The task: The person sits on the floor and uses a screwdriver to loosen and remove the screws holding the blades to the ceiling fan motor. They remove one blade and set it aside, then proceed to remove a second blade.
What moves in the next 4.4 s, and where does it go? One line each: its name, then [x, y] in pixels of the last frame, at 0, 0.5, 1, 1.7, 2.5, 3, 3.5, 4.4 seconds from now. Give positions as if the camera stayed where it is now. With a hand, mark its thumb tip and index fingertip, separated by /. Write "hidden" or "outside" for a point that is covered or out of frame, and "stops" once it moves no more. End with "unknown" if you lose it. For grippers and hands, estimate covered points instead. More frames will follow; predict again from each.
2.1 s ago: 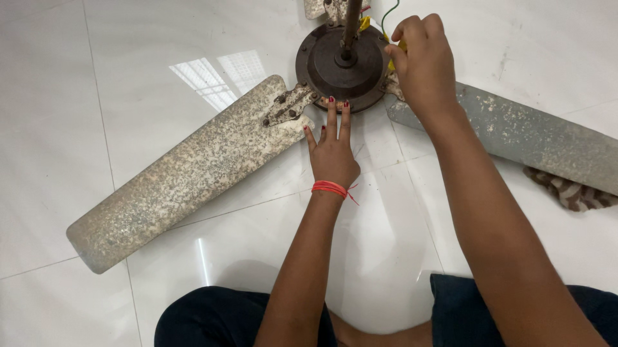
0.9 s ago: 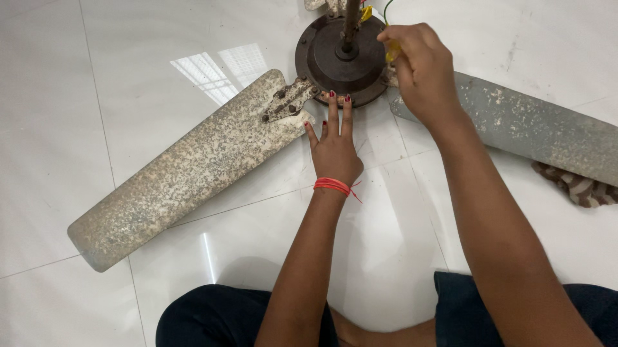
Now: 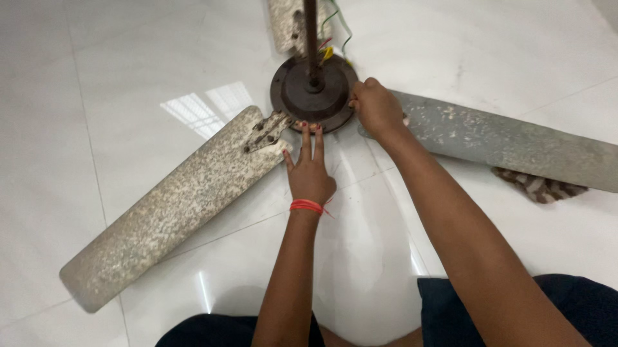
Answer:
yellow screwdriver: hidden hidden hidden hidden [417, 87] [360, 93] stops
ceiling fan with brown motor: [314, 93] [314, 93] [302, 84] [310, 97] [312, 90] stops
grey speckled fan blade: [497, 142] [497, 142] [486, 134] [472, 203] [462, 218] stops
small dark screw: hidden [530, 107] [516, 101] [497, 94] stops
left hand: [319, 180]/[316, 126] [338, 177]/[328, 137] [359, 178]/[338, 141] [386, 212]/[355, 170] [399, 220]/[380, 173] [404, 221]/[385, 174] stops
right hand: [353, 100]/[357, 99] [532, 105]/[539, 102] [479, 97]/[476, 89] [439, 159]/[448, 153] [424, 82]/[429, 70] [359, 89]/[362, 81] [360, 88]/[356, 81] [364, 89]/[381, 82]

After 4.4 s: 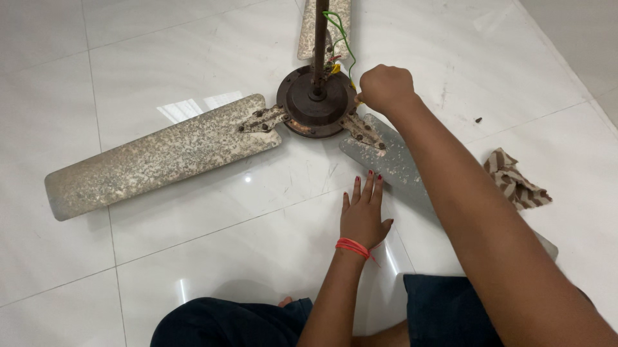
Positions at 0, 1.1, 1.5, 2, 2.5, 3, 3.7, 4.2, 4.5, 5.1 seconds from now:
yellow screwdriver: [358, 101] [363, 101] [358, 97] [361, 100] [355, 89] [349, 77] [374, 98] [374, 88] [359, 95] [360, 95]
grey speckled fan blade: [420, 185] [401, 164] [395, 154] [411, 162] [403, 157] [410, 165] [437, 175] stops
left hand: [390, 223]/[378, 176] [390, 185]/[353, 159] [387, 153]/[389, 155] [388, 153]/[396, 157] [387, 149]/[394, 154] [377, 153]/[381, 158] [364, 194]/[356, 151] [362, 201]/[365, 159] [366, 203]/[367, 161] [367, 204]/[367, 161]
right hand: [362, 101]/[377, 96] [381, 89]/[378, 91] [373, 86]/[372, 84] [365, 100]/[371, 94] [356, 90]/[357, 90] [360, 85]/[361, 82] [369, 88]/[390, 83] [378, 74]/[383, 67] [356, 86]/[351, 75] [356, 82]/[367, 85]

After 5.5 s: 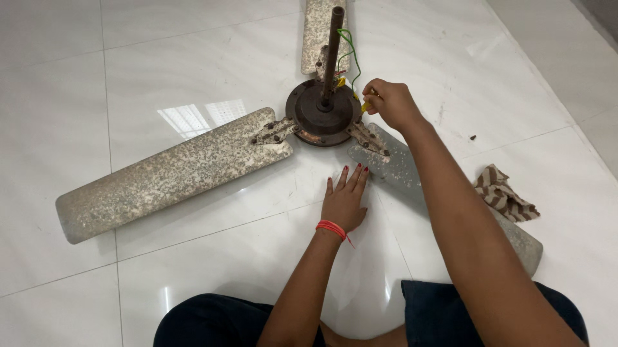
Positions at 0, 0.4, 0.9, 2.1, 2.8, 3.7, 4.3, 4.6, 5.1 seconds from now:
right hand: [367, 97]/[366, 96] [373, 99]/[368, 99] [362, 91]/[377, 91] [352, 65]/[347, 91] [373, 73]/[365, 82] [367, 101]/[373, 91] [368, 100]/[365, 86] [372, 98]/[369, 82] [377, 96]/[373, 84]

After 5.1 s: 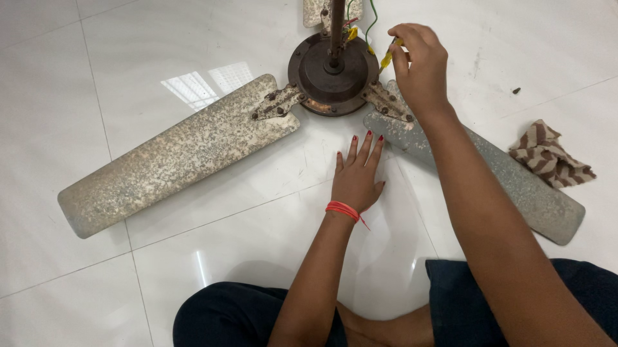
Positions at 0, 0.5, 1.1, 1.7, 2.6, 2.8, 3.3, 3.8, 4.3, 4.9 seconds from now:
right hand: [397, 47]/[392, 32] [387, 50]/[389, 38] [391, 48]/[391, 35] [398, 48]/[388, 42] [390, 52]/[392, 45] [393, 51]/[396, 34] [388, 51]/[389, 39] [390, 53]/[389, 43] [387, 51]/[387, 42] [394, 45]/[395, 39]

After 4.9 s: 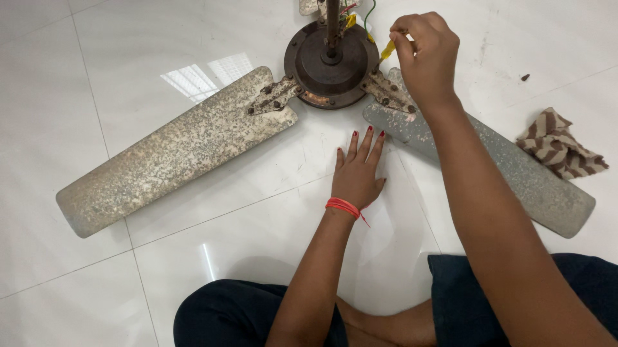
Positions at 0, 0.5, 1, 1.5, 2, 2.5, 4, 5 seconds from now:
yellow screwdriver: [388, 49] [381, 53] [386, 47] [388, 46] [390, 48] [390, 44] [393, 52] [392, 75]
left hand: [381, 182]/[382, 134] [382, 183]/[382, 133] [383, 183]/[382, 133] [383, 183]/[382, 134] [383, 184]/[383, 134] [384, 184]/[383, 135] [384, 185]/[384, 135] [398, 181]/[382, 133]
right hand: [394, 31]/[395, 25] [378, 39]/[374, 26] [392, 33]/[391, 13] [395, 33]/[392, 19] [399, 36]/[393, 23] [399, 37]/[391, 11] [403, 40]/[397, 26] [380, 75]/[387, 71]

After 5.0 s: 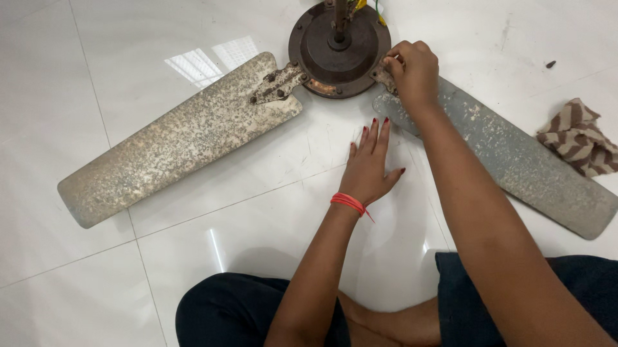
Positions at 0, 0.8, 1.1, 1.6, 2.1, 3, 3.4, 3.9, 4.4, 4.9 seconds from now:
yellow screwdriver: [397, 58] hidden hidden hidden hidden [578, 63] [577, 56] [577, 47] hidden hidden
grey speckled fan blade: [497, 147] [500, 149] [499, 141] [499, 141] [503, 147] [554, 174] [592, 183] [574, 158] outside outside
small dark screw: [386, 61] [371, 55] [366, 57] hidden hidden hidden [489, 63] [519, 79] stops
left hand: [402, 170]/[386, 120] [403, 113]/[412, 121] [404, 113]/[407, 123] [404, 114]/[411, 120] [402, 117]/[404, 127] [457, 118]/[457, 124] [469, 126]/[469, 130] [471, 117]/[474, 119] [542, 48]/[543, 55] [522, 76]/[528, 40]
right hand: [384, 59]/[392, 54] [378, 55]/[370, 49] [370, 58]/[366, 53] [368, 59]/[368, 53] [369, 50]/[375, 46] [551, 68]/[558, 61] [494, 71]/[497, 69] [541, 57]/[554, 46] [560, 113]/[593, 31] [555, 119]/[603, 66]

